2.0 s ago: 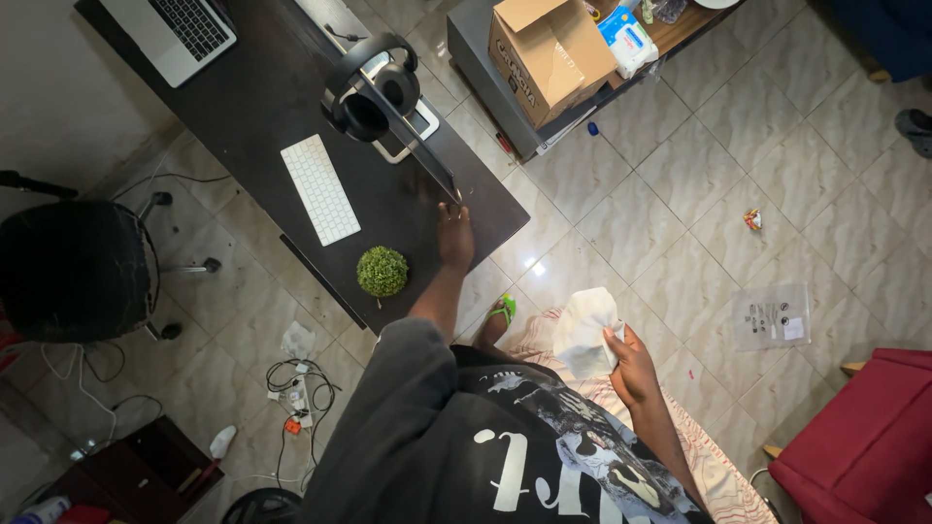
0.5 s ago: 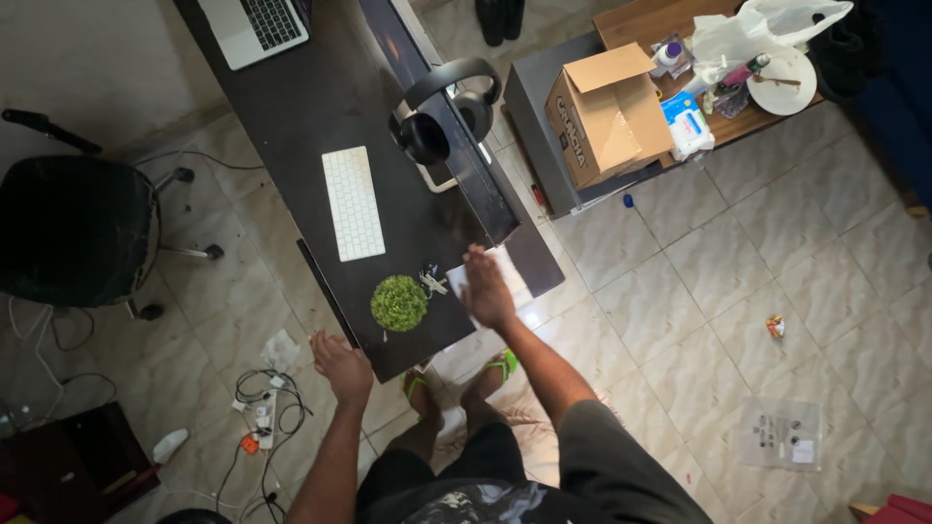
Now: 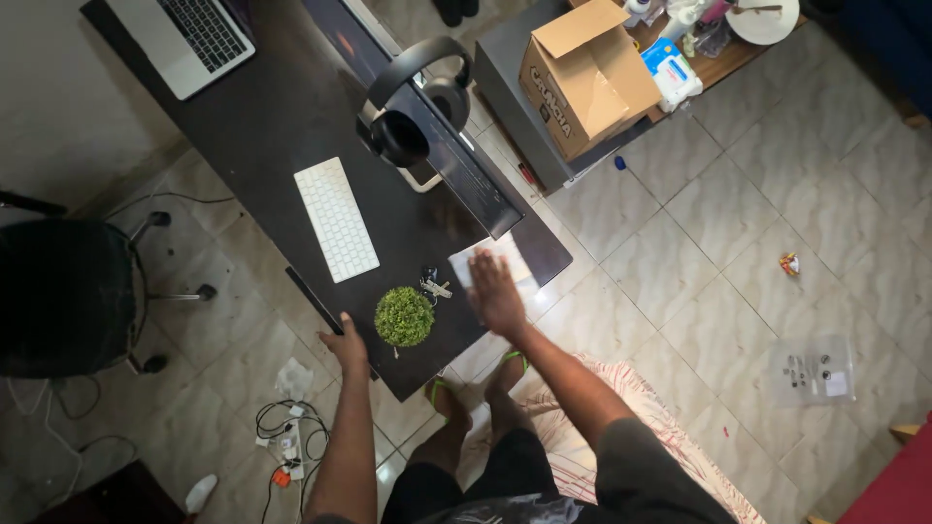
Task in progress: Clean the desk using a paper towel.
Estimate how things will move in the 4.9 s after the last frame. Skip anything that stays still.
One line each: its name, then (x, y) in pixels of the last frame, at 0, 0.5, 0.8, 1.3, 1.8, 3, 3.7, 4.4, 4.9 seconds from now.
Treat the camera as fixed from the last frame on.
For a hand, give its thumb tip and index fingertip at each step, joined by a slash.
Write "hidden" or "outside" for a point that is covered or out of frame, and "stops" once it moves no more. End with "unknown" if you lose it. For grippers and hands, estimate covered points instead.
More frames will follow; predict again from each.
white paper towel: (492, 268) (536, 241) (497, 265) (420, 206) (491, 200) (470, 193) (494, 178) (515, 186) (547, 255)
left hand: (346, 314)/(318, 333) (343, 301)/(325, 324) (359, 295)/(330, 325) (355, 295)/(325, 325) (347, 300)/(315, 329) (346, 300)/(314, 331) (363, 306)/(328, 337) (370, 307)/(334, 335) (357, 304)/(323, 330)
right hand: (468, 290)/(473, 259) (504, 241)/(518, 217) (473, 285)/(486, 255) (393, 228)/(398, 196) (465, 203)/(478, 175) (437, 198)/(442, 168) (487, 182)/(491, 148) (490, 206)/(487, 178) (532, 256)/(557, 234)

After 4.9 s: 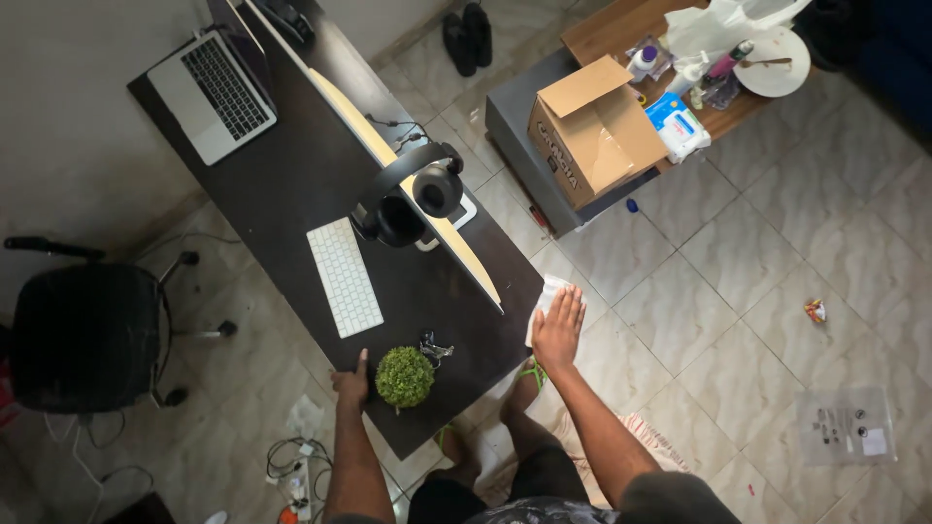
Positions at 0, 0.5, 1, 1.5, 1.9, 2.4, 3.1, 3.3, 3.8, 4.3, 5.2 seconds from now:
white paper towel: (552, 310) (474, 301) (452, 272) (503, 323) (495, 316) (497, 290) (472, 282) (526, 278) (507, 230) (482, 186) (490, 210)
left hand: (365, 351)/(331, 375) (373, 352)/(339, 374) (379, 354)/(344, 372) (376, 351)/(344, 370) (365, 347)/(331, 367) (366, 350)/(332, 368) (371, 348)/(347, 359) (371, 345)/(353, 347) (373, 347)/(346, 356) (383, 341)/(349, 348) (377, 344)/(349, 348)
right hand: (537, 310)/(563, 289) (449, 311)/(465, 279) (444, 266)/(456, 250) (476, 335)/(484, 301) (473, 324)/(477, 292) (474, 303)/(484, 270) (465, 292)/(457, 266) (504, 300)/(501, 285) (500, 239)/(505, 207) (483, 190)/(484, 160) (492, 207)/(491, 182)

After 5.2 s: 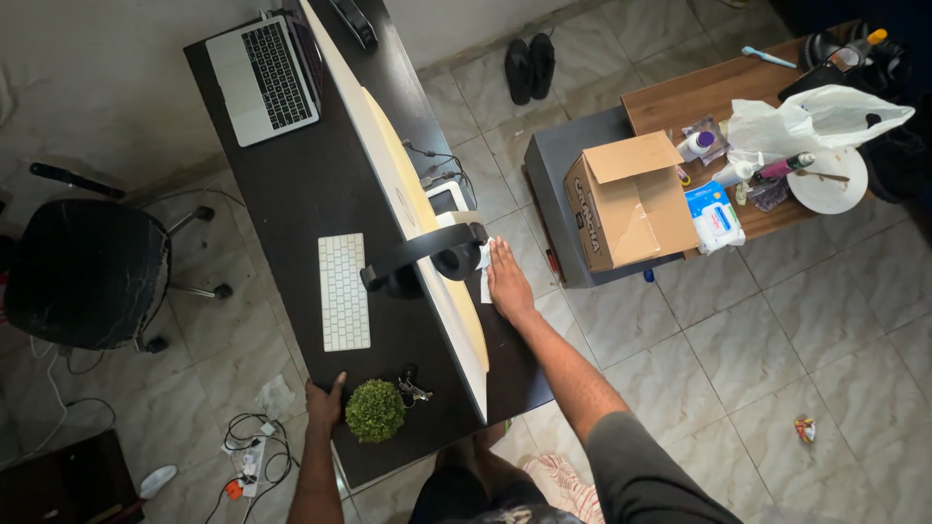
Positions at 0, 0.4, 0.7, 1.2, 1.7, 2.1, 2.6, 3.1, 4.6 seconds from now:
white paper towel: (488, 269) (492, 261) (506, 268) (534, 251) (644, 280) (763, 272) (746, 163) (692, 115) (455, 31)
left hand: (347, 374)/(319, 370) (349, 377)/(317, 375) (356, 379)/(322, 377) (351, 396)/(323, 401) (555, 434)/(553, 456) (712, 288)/(734, 258) (725, 165)/(732, 167) (654, 113)/(661, 104) (584, 211)/(574, 212)
right hand: (490, 267)/(495, 241) (496, 263)/(487, 238) (518, 276)/(500, 248) (547, 262)/(527, 239) (674, 299)/(652, 298) (797, 259)/(750, 268) (777, 157)/(737, 152) (729, 92)/(686, 100) (442, 44)/(426, 23)

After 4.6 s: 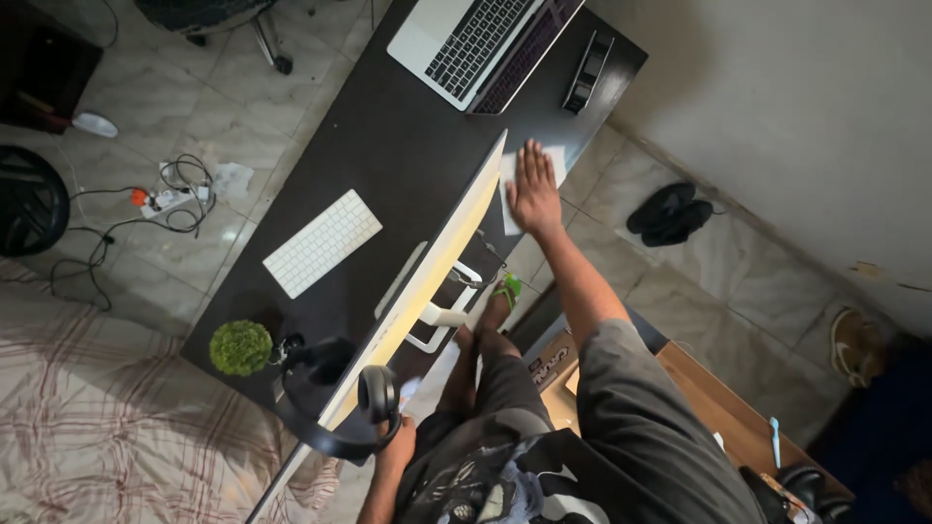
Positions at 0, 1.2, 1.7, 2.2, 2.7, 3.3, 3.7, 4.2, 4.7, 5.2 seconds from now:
white paper towel: (530, 186) (537, 146) (538, 165) (518, 188) (491, 181) (514, 176) (590, 51) (557, 50) (542, 123) (587, 81)
black and silver laptop stand: (587, 71) (587, 71) (587, 71) (587, 71) (587, 71) (566, 104) (534, 142) (539, 167) (493, 151) (481, 147)
left hand: (415, 414)/(412, 403) (399, 417)/(385, 385) unknown
right hand: (507, 179)/(522, 146) (506, 177)/(509, 141) (515, 190)/(513, 161) (494, 213)/(490, 186) (490, 212)/(488, 177) (509, 206)/(500, 175) (552, 77)/(566, 37) (519, 75)/(519, 43) (527, 153)/(521, 121) (559, 90)/(584, 64)

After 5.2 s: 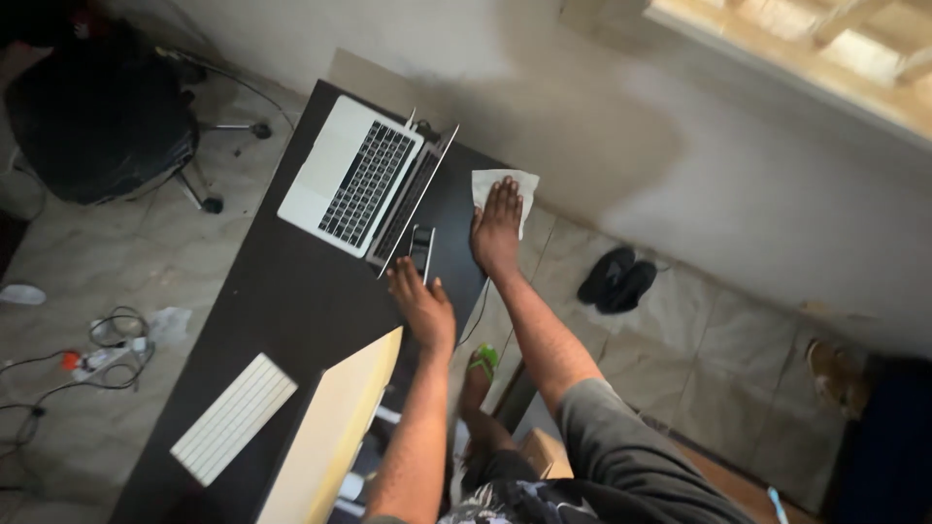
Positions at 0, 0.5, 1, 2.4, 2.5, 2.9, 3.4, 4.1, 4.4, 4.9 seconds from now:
white paper towel: (504, 198) (475, 303) (429, 417) outside outside outside outside outside outside outside
black and silver laptop stand: (419, 256) (424, 283) stops
left hand: (435, 281)/(407, 260) outside outside outside outside outside outside outside outside outside
right hand: (477, 210)/(496, 183) (457, 337)/(471, 298) (437, 451)/(421, 422) outside outside outside outside outside outside outside

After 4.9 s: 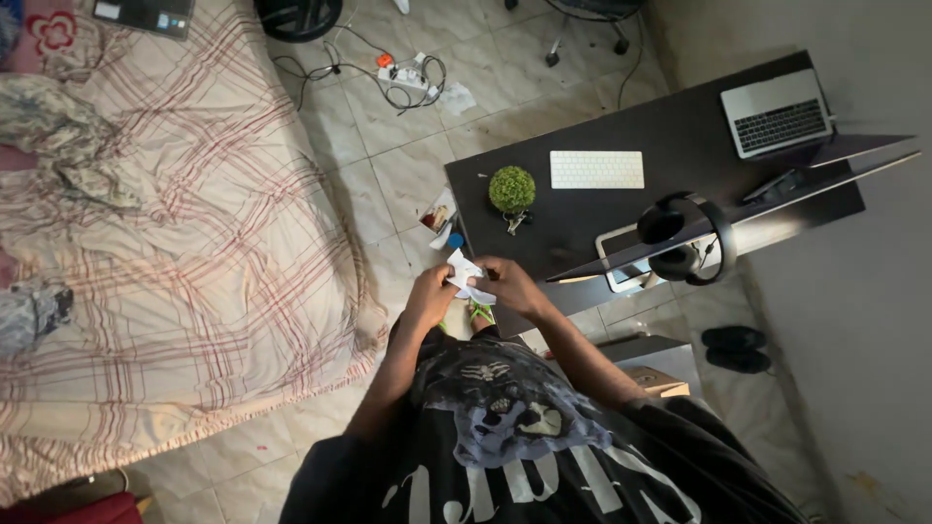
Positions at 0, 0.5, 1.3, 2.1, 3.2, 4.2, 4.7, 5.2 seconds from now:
white paper towel: (466, 277) (402, 243) (398, 203) (427, 177) (429, 235) (437, 247) (437, 269) (571, 261)
small round green potted plant: (511, 189) (489, 170) (472, 146) (450, 156) (476, 242) (491, 264) stops
left hand: (460, 285)/(458, 279) (378, 237)/(389, 233) (375, 193)/(385, 194) (439, 154)/(438, 146) (471, 222)/(466, 231) (483, 254)/(477, 259) (471, 236)/(472, 247) (449, 247)/(455, 245)
right hand: (471, 284)/(465, 276) (470, 192)/(505, 159) (463, 172)/(480, 145) (433, 175)/(462, 136) (485, 239)/(495, 239) (510, 268)/(508, 266) (451, 271)/(468, 267) (566, 280)/(575, 276)

